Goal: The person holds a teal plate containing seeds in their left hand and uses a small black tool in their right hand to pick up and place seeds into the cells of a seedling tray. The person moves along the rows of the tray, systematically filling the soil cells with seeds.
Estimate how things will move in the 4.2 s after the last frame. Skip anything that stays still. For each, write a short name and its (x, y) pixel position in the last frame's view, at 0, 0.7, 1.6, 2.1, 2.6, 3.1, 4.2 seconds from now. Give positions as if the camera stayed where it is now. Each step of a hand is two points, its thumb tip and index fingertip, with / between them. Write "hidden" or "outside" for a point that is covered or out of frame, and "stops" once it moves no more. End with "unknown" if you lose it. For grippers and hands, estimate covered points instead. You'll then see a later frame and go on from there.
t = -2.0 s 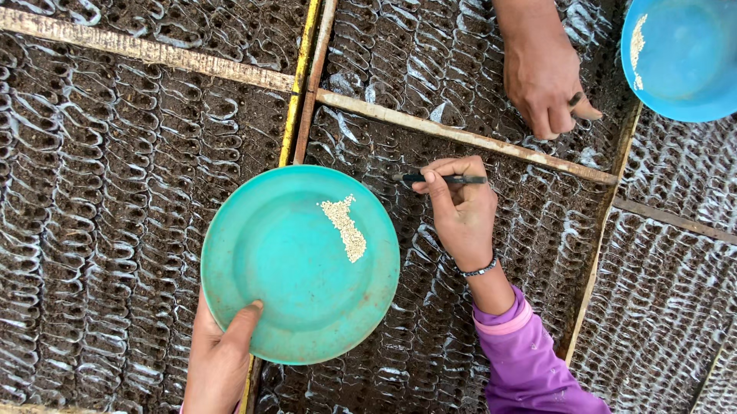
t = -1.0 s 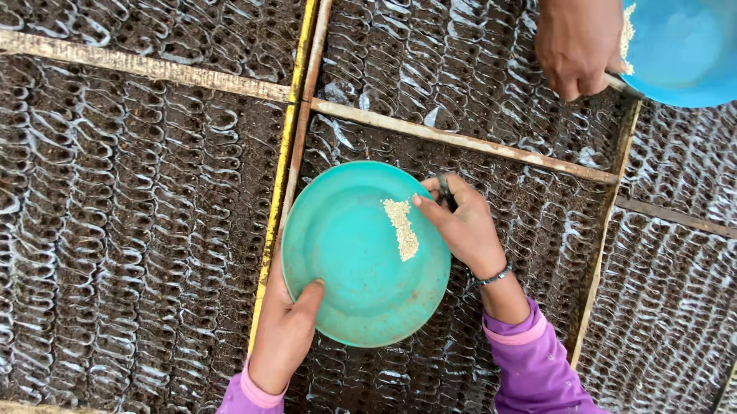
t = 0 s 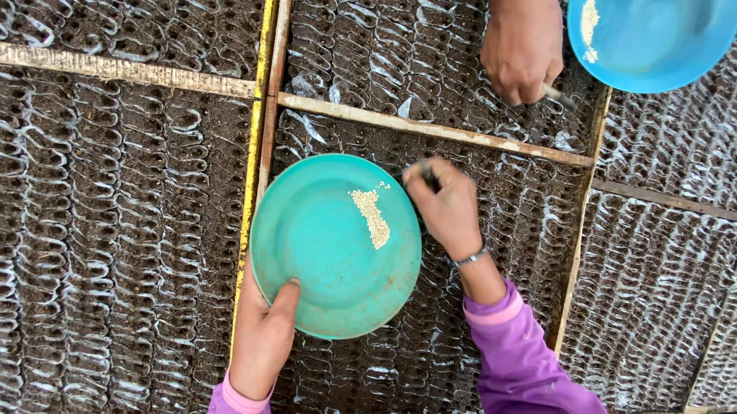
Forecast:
teal plate with seeds: (335, 246) (338, 240) (330, 231) (329, 253) (339, 260) (343, 268) (325, 287)
small black stick tool: (428, 176) (421, 172) (422, 155) (435, 179) (420, 193) (421, 205) (423, 199)
left hand: (292, 278)/(277, 231) (294, 276)/(273, 222) (288, 269)/(270, 221) (288, 289)/(267, 239) (296, 297)/(259, 234) (300, 299)/(282, 253) (280, 322)/(256, 273)
right hand: (415, 176)/(406, 180) (395, 183)/(396, 177) (406, 149)/(409, 148) (414, 175)/(411, 180) (391, 202)/(397, 196) (394, 212)/(401, 202) (405, 195)/(402, 193)

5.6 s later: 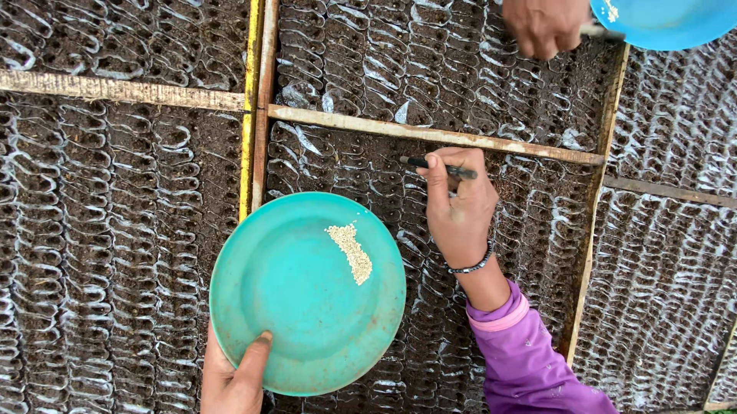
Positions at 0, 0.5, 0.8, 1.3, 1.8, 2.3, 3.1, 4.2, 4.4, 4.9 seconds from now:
teal plate with seeds: (307, 294) (308, 295) (308, 295) (306, 297) (306, 299) (301, 302) (293, 338) (313, 350) (314, 345) (315, 338)
small black stick tool: (440, 168) (461, 166) (441, 172) (465, 165) (456, 165) (466, 165) (453, 234) (414, 272) (408, 266) (414, 260)
left hand: (265, 330)/(231, 288) (265, 333)/(231, 290) (264, 333)/(229, 291) (262, 335)/(226, 293) (262, 337)/(227, 295) (256, 342)/(219, 299) (246, 382)/(208, 336) (259, 388)/(248, 320) (261, 382)/(253, 317) (264, 375)/(252, 309)
right hand: (435, 159)/(438, 165) (468, 157)/(469, 163) (439, 167)/(438, 172) (479, 155)/(478, 162) (465, 156)/(465, 162) (484, 154)/(473, 162) (461, 226)/(464, 229) (390, 273)/(391, 270) (391, 266)/(389, 261) (395, 255)/(397, 246)

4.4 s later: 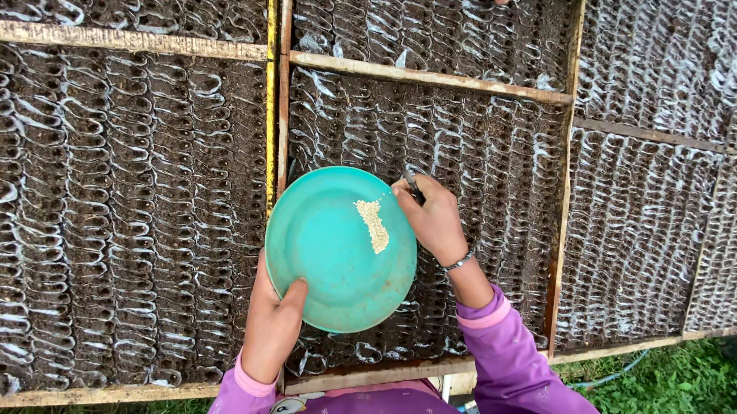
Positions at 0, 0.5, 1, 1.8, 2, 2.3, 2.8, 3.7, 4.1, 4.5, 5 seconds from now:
teal plate with seeds: (341, 250) (342, 245) (334, 254) (325, 272) (325, 269) (326, 269) (327, 273) (339, 274) (338, 277) (317, 272) (326, 281)
small black stick tool: (415, 190) (419, 182) (419, 188) (432, 186) (412, 203) (445, 200) (433, 186) (420, 217) (417, 219) (416, 199) (416, 218)
left hand: (299, 279)/(286, 229) (301, 274)/(285, 224) (295, 284)/(277, 233) (284, 299)/(269, 257) (283, 297)/(268, 254) (284, 296)/(267, 252) (283, 299)/(266, 253) (295, 300)/(285, 250) (295, 302)/(283, 254) (276, 295)/(249, 263) (285, 303)/(269, 268)
right hand: (399, 191)/(397, 188) (403, 177)/(404, 174) (404, 182)/(406, 179) (427, 182)/(429, 183) (409, 208)/(402, 209) (437, 199)/(436, 195) (424, 182)/(426, 182) (395, 222)/(395, 217) (393, 223)/(395, 225) (400, 193)/(401, 191) (400, 211)/(397, 207)

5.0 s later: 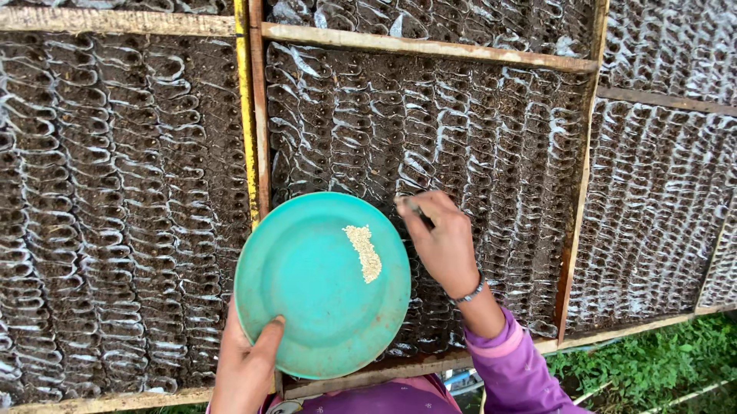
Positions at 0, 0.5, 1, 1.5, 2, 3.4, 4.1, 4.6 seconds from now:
teal plate with seeds: (322, 285) (336, 293) (327, 294) (321, 289) (317, 292) (320, 309) (314, 323) (319, 328)
small black stick tool: (419, 215) (422, 227) (418, 230) (410, 228) (411, 218) (406, 245) (408, 246) (408, 269)
left hand: (278, 314)/(260, 273) (289, 322)/(271, 269) (281, 328)/(262, 278) (277, 327)/(266, 282) (274, 329)/(257, 282) (275, 345)/(264, 296) (269, 358)/(257, 308) (271, 362)/(260, 313)
right hand: (401, 208)/(398, 202) (396, 232)/(393, 223) (390, 237)/(395, 236) (382, 232)/(387, 231) (396, 214)/(397, 208) (389, 242)/(386, 230) (390, 242)/(387, 237) (389, 260)/(386, 254)

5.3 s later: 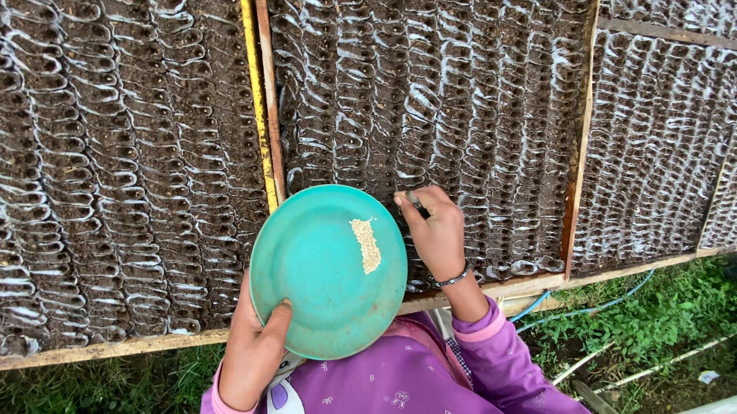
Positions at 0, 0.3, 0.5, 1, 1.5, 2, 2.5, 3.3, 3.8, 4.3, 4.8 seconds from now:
teal plate with seeds: (328, 271) (328, 277) (335, 288) (334, 291) (326, 298) (323, 299) (330, 305) stops
small black stick tool: (418, 206) (417, 223) (415, 232) (407, 237) (419, 238) (418, 236) (416, 257) (422, 258) (422, 260) (419, 268) (416, 272)
left hand: (283, 299)/(271, 253) (284, 302)/(274, 258) (288, 312)/(280, 265) (288, 314)/(281, 271) (280, 320)/(270, 272) (277, 322)/(265, 274) (282, 323)/(278, 278) (282, 325)/(278, 276) (285, 326)/(279, 279) (282, 327)/(275, 278) (286, 329)/(282, 283)
right hand: (401, 200)/(398, 193) (397, 216)/(395, 213) (388, 237)/(396, 233) (382, 244)/(392, 231) (401, 232)/(400, 234) (401, 231)/(397, 227) (393, 256)/(395, 249) (397, 262)/(391, 257) (397, 263)/(397, 259) (394, 267)/(395, 271) (395, 271)/(391, 271)

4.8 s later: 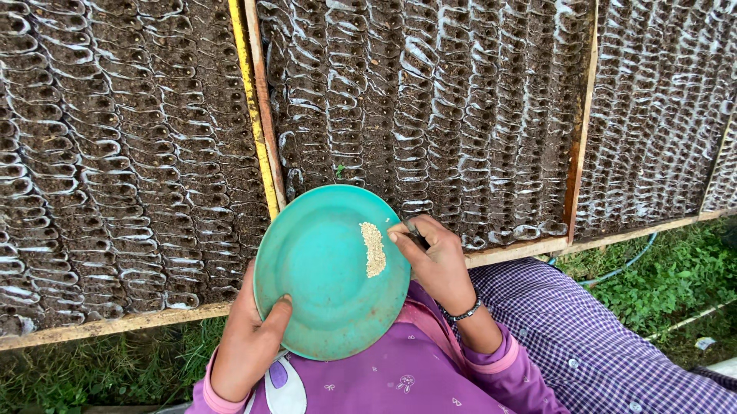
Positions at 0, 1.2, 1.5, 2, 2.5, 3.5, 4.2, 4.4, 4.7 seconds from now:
teal plate with seeds: (332, 273) (336, 273) (336, 273) (328, 282) (330, 281) (331, 284) (332, 283) (329, 283) (300, 278)
left hand: (285, 296)/(279, 251) (288, 296)/(281, 250) (287, 296)/(279, 250) (279, 305)/(272, 255) (282, 302)/(275, 252) (282, 303)/(282, 256) (285, 301)/(280, 253) (282, 304)/(275, 253) (253, 305)/(237, 250)
right hand: (395, 235)/(391, 235) (401, 231)/(402, 228) (405, 234)/(396, 229) (396, 226)/(394, 226) (388, 236)/(397, 230) (376, 247)/(395, 234) (394, 240)/(397, 239) (398, 237)/(398, 239) (408, 234)/(405, 232)

